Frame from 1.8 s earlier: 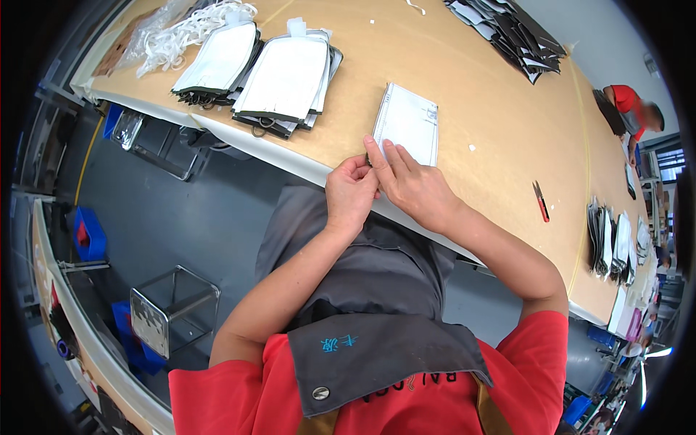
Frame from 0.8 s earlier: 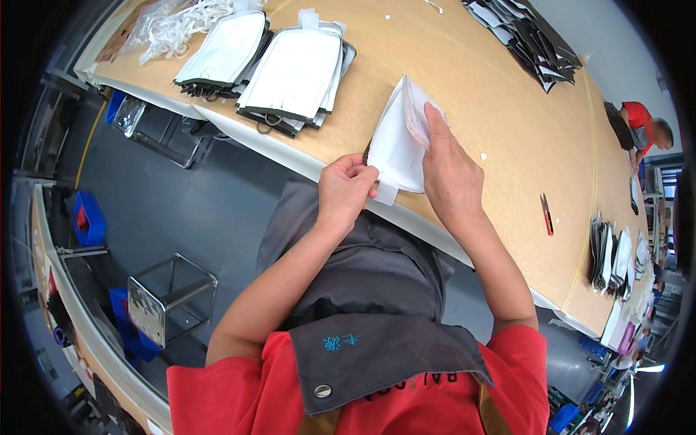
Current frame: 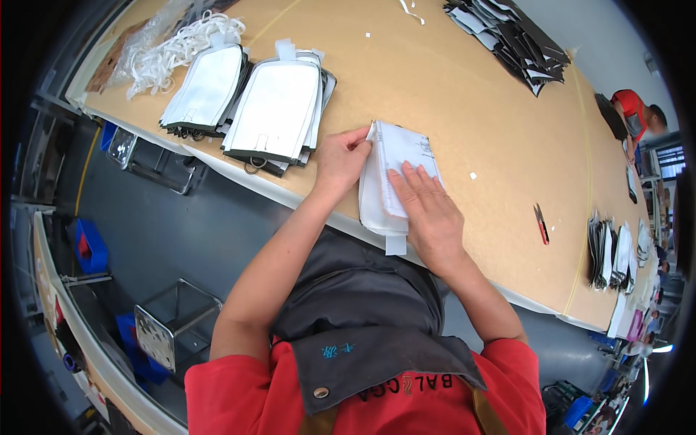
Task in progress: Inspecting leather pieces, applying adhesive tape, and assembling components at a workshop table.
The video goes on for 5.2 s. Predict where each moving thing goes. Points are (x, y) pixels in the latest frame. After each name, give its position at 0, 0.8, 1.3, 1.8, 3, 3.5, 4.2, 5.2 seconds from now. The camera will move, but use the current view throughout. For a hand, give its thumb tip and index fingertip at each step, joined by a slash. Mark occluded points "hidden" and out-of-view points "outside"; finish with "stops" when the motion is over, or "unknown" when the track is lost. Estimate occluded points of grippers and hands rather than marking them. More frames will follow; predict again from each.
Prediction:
white rectangular template board: (406, 160) (445, 144) (531, 124) (521, 168) stops
dark leather piece with white backing and ring: (374, 194) (391, 182) (386, 185) stops
white adhesive tape strip: hidden hidden hidden hidden (400, 179) (399, 190) (383, 191) (388, 198)
left hand: (368, 144)/(370, 132) (419, 200)/(426, 178) (407, 207)/(422, 188) (413, 173)/(421, 137) (406, 196)/(411, 191) (405, 208)/(408, 199) (393, 205)/(394, 199) (394, 209)/(397, 203)
right hand: (414, 204)/(400, 172) (454, 178)/(462, 154) (531, 146)/(535, 128) (428, 158)/(430, 154) (436, 207)/(439, 190) (430, 244)/(428, 224) (412, 239)/(420, 235) (421, 248)/(422, 231)

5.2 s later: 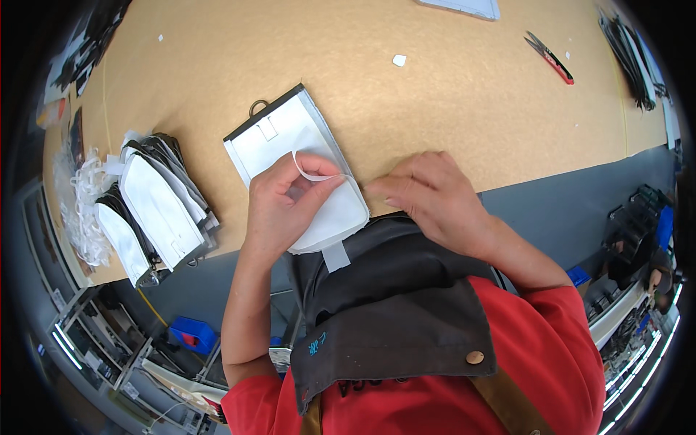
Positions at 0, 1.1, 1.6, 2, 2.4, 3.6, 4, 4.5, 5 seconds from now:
white adhesive tape strip: (315, 177) (314, 162) (319, 164) (317, 162) (325, 159) (324, 137) (325, 134) stops
left hand: (333, 181)/(329, 173) (337, 170)/(334, 166) (341, 173)/(336, 166) (340, 173)/(336, 166) (339, 170)/(334, 166) (318, 135)/(316, 132) (318, 127)/(306, 135) (313, 107)/(303, 101) (306, 101)/(300, 101)
right hand: (393, 209)/(379, 192) (387, 209)/(380, 206) (385, 202)/(382, 199) (387, 205)/(378, 202) (389, 218)/(369, 202) (379, 208)/(357, 187) (380, 211)/(364, 186) (381, 204)/(361, 187) (383, 205)/(362, 187)

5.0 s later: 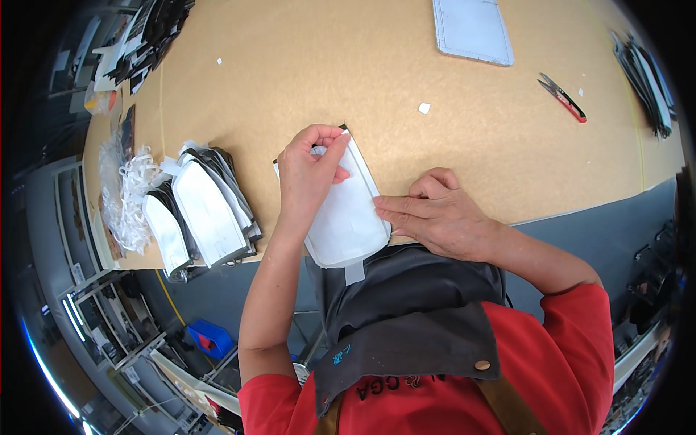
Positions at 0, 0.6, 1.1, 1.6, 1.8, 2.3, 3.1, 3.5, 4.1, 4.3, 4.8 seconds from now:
left hand: (346, 138)/(341, 137) (349, 131)/(337, 128) (316, 190)/(298, 175) (316, 198)/(297, 176) (318, 201)/(300, 179) (322, 203)/(303, 177) (323, 210)/(302, 185) (321, 212)/(302, 196) (322, 212)/(306, 195) (321, 210)/(305, 196) (320, 203)/(299, 185)
right hand: (404, 234)/(388, 216) (407, 233)/(387, 212) (399, 216)/(375, 194) (329, 172)/(297, 160) (329, 173)/(297, 162) (296, 157)/(295, 151) (303, 166)/(303, 158) (298, 160)/(301, 152) (295, 151)/(295, 141) (291, 144)/(291, 135) (385, 133)/(362, 119)

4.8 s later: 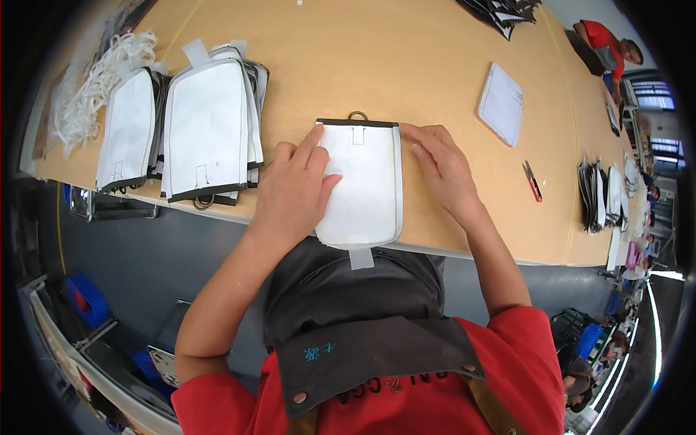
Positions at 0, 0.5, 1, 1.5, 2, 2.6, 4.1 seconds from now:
dark leather piece with white backing and ring: (360, 183) (355, 177) (358, 189) (410, 169) (426, 229) (370, 200) (412, 169)
left hand: (334, 179)/(323, 152) (330, 169)/(322, 139) (296, 242)/(313, 220) (292, 237)/(287, 201) (381, 241)/(385, 220) (295, 204)/(308, 182) (347, 208)/(352, 172)
right hand: (419, 148)/(408, 129) (414, 153)/(398, 137) (390, 254)/(390, 226) (441, 188)/(452, 180) (483, 208)/(490, 200) (406, 211)/(392, 189) (439, 183)/(424, 160)

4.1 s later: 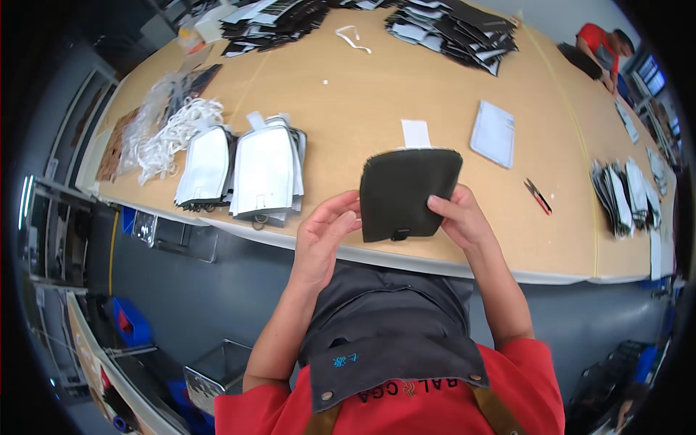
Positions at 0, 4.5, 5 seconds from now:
right hand: (429, 199)/(418, 186) (577, 334)/(558, 330) (534, 204)/(541, 200)

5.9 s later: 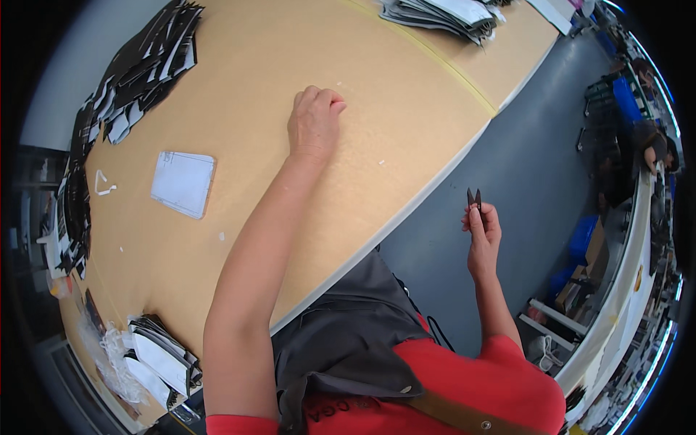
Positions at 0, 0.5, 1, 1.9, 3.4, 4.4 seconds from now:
red and black thread snips: (474, 208) (457, 205) (442, 218) (409, 211) hidden hidden
left hand: (341, 107)/(334, 100) (373, 215)/(378, 215) (366, 266)/(379, 279) (331, 264)/(325, 296) (374, 249)/(379, 273) unknown
right hand: (473, 211)/(470, 209) (455, 204)/(447, 203) (448, 209)/(440, 210) (396, 220)/(394, 208) (420, 182)/(421, 173) (368, 268)/(362, 256)

